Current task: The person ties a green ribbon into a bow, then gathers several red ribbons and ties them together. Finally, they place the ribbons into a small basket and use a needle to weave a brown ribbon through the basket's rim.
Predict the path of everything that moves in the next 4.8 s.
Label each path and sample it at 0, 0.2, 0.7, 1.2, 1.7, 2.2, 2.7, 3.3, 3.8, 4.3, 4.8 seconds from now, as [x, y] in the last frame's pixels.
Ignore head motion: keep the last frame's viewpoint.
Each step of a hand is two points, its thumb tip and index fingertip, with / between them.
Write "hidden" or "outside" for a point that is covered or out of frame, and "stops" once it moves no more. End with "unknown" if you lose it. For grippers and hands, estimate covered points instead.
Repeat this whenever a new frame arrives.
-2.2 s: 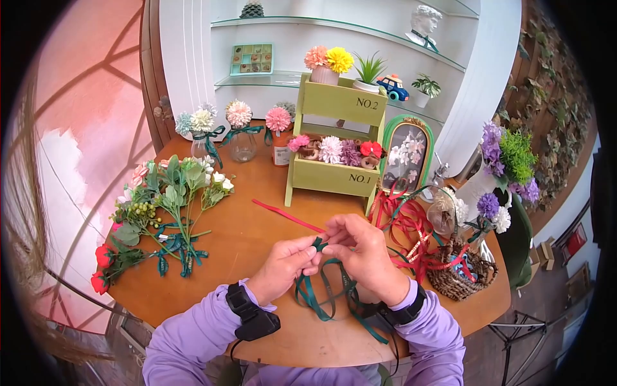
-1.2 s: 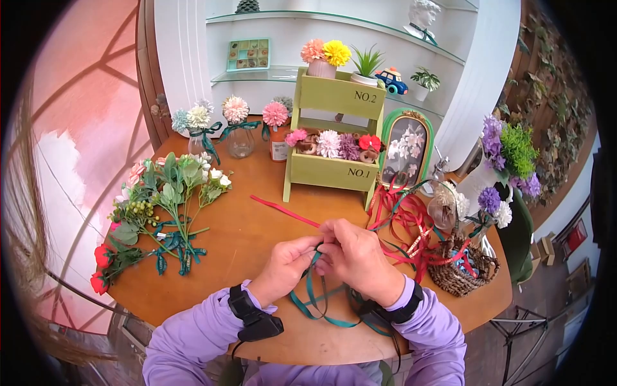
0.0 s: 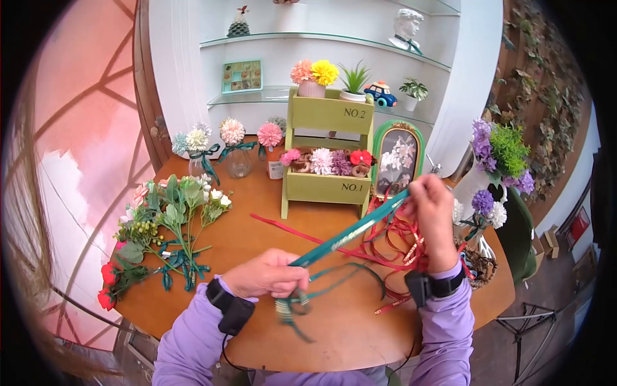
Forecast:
long dark green satin ribbon: [323, 250] [341, 226] [362, 243] [364, 250] [354, 245] [354, 247] [284, 243] [350, 224] [374, 275] [371, 223] [392, 203]
left hand: [304, 276]/[303, 289] [274, 257]/[268, 272] [341, 246]/[342, 207] [375, 234]/[377, 253] [370, 228]/[373, 243] [374, 240]/[371, 256] [361, 251]/[353, 263] [308, 220]/[297, 238] [358, 252]/[347, 265] [343, 221]/[337, 240] [321, 203]/[377, 201]
right hand: [413, 182]/[412, 190] [470, 169]/[466, 175] [403, 211]/[406, 216] [385, 227]/[391, 225] [369, 232]/[368, 214] [383, 231]/[386, 227] [370, 236]/[377, 204] [403, 217]/[408, 234] [358, 249]/[348, 232] [392, 229]/[398, 234] [410, 201]/[411, 207]

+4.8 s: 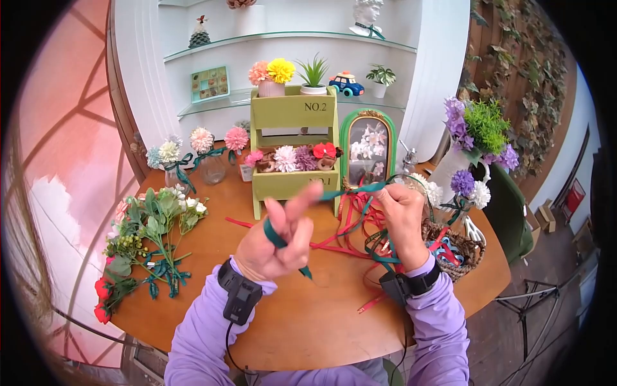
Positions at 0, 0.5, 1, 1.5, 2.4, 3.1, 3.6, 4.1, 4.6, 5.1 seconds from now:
long dark green satin ribbon: [347, 193] [345, 246] [330, 236] [330, 239] [323, 258] [313, 209] [312, 257] [317, 201] [333, 225] [331, 229]
left hand: [260, 201]/[322, 193] [340, 243]/[337, 258] [321, 237]/[329, 230] [326, 237]/[335, 230] [309, 208]/[309, 202] [266, 194]/[259, 212] [314, 213]/[312, 202] [309, 208]/[316, 221] [330, 224]/[338, 236] [332, 232]/[338, 239]
right hand: [372, 190]/[376, 196] [355, 234]/[358, 227] [330, 235]/[339, 238] [332, 249]/[335, 249] [340, 230]/[340, 222] [365, 213]/[367, 229] [350, 244]/[356, 244] [363, 194]/[368, 205] [337, 214]/[336, 207] [342, 235]/[339, 210]

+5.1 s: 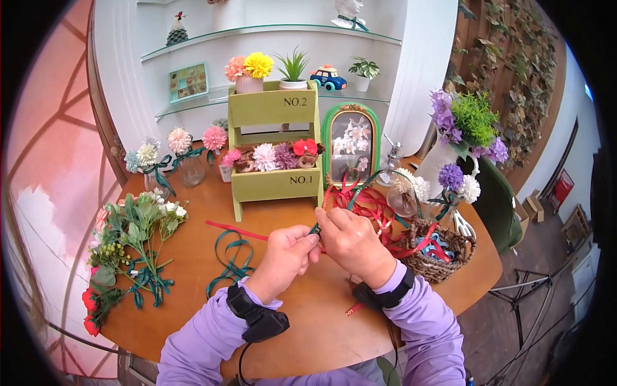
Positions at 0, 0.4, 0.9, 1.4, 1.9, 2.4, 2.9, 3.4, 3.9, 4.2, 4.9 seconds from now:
long dark green satin ribbon: [314, 231] [315, 222] [318, 225] [314, 232] [302, 226] [296, 239] [299, 248] [315, 231] [312, 220] [316, 224] [310, 232]
left hand: [315, 235]/[322, 241] [311, 228]/[320, 233] [314, 231]/[321, 238] [303, 234]/[310, 231] [300, 226]/[308, 234] [295, 217]/[310, 222] [307, 226]/[313, 241] [317, 235]/[323, 245] [309, 230]/[318, 238] [315, 232]/[324, 245] [307, 226]/[318, 240]
right hand: [326, 236]/[322, 210] [311, 228]/[311, 224] [317, 220]/[317, 212] [323, 233]/[325, 229] [315, 240]/[313, 232] [300, 248]/[304, 233] [318, 227]/[315, 220] [327, 221]/[331, 217] [322, 217]/[327, 211] [315, 227]/[320, 226] [321, 245]/[316, 230]

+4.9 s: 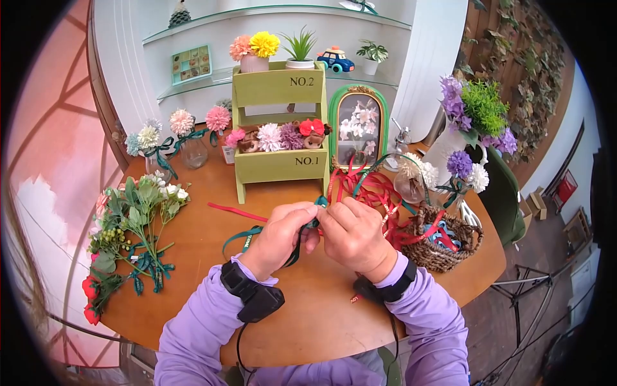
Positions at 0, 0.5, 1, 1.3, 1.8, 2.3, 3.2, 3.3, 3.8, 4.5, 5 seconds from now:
long dark green satin ribbon: [316, 214] [313, 211] [316, 228] [321, 222] [323, 203] [321, 220] [310, 214] [313, 215] [311, 214] [327, 208] [324, 207]
left hand: [314, 207]/[324, 222] [313, 224]/[325, 220] [311, 233]/[334, 228] [314, 236]/[337, 232] [319, 216]/[326, 231] [321, 219]/[328, 232] [308, 224]/[323, 218] [310, 225]/[322, 223] [310, 224]/[323, 219] [322, 219]/[332, 227] [319, 218]/[321, 234]
right hand: [327, 227]/[323, 211] [325, 224]/[323, 208] [326, 211]/[326, 207] [330, 206]/[331, 207] [326, 203]/[327, 205] [327, 220]/[325, 207] [323, 211]/[323, 192] [321, 217]/[317, 199] [318, 217]/[309, 201] [319, 211]/[319, 205] [327, 210]/[330, 200]

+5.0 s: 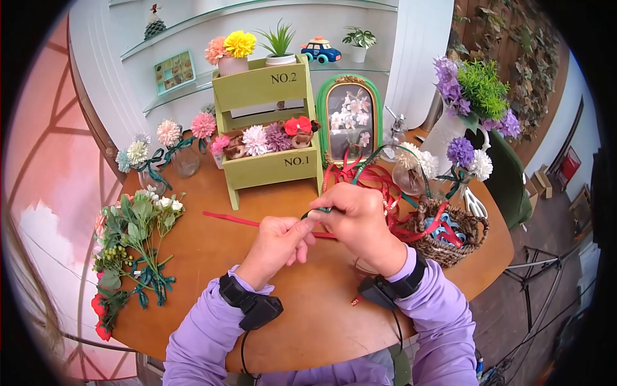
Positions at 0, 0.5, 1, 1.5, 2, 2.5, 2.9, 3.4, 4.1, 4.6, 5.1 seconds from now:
long dark green satin ribbon: [314, 212] [296, 224] [299, 237] [305, 230] [307, 224] [297, 232] [298, 219] [291, 221] [273, 228] [308, 226] [297, 215]
left hand: [310, 224]/[313, 240] [293, 210]/[303, 219] [306, 220]/[309, 236] [313, 232]/[314, 239] [315, 230]/[318, 241] [292, 207]/[308, 218] [298, 217]/[312, 220] [301, 215]/[306, 227] [254, 188]/[263, 204] [309, 229]/[304, 233] [307, 222]/[296, 228]
right hand: [317, 215]/[319, 205] [306, 248]/[297, 231] [306, 221]/[309, 208] [313, 218]/[319, 215] [314, 221]/[317, 216] [313, 249]/[310, 228] [318, 252]/[308, 239] [307, 223]/[312, 205] [289, 242]/[296, 237] [318, 206]/[322, 226] [318, 205]/[314, 223]

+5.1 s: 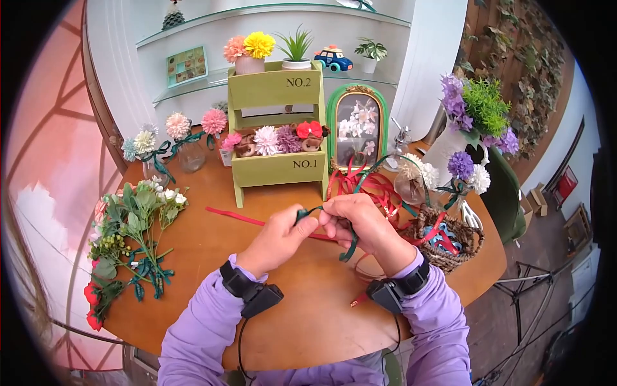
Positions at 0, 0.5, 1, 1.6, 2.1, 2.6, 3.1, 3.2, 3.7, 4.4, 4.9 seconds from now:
long dark green satin ribbon: [307, 214] [304, 217] [304, 216] [282, 209] [305, 215] [309, 221] [306, 228] [309, 228] [307, 240] [314, 234] [315, 232]
left hand: [315, 222]/[303, 228] [312, 222]/[315, 232] [315, 219]/[319, 231] [286, 194]/[293, 211] [311, 216]/[313, 226] [320, 233]/[313, 236] [312, 241]/[313, 235] [320, 246]/[322, 236] [310, 259]/[313, 248] [312, 263]/[311, 246] [318, 265]/[320, 243]
right hand: [328, 206]/[323, 223] [306, 219]/[303, 234] [302, 229]/[305, 248] [298, 234]/[301, 251] [312, 224]/[311, 242] [324, 217]/[323, 233] [312, 235]/[315, 205] [305, 239]/[307, 211] [308, 240]/[306, 225] [299, 240]/[303, 232] [303, 236]/[306, 230]

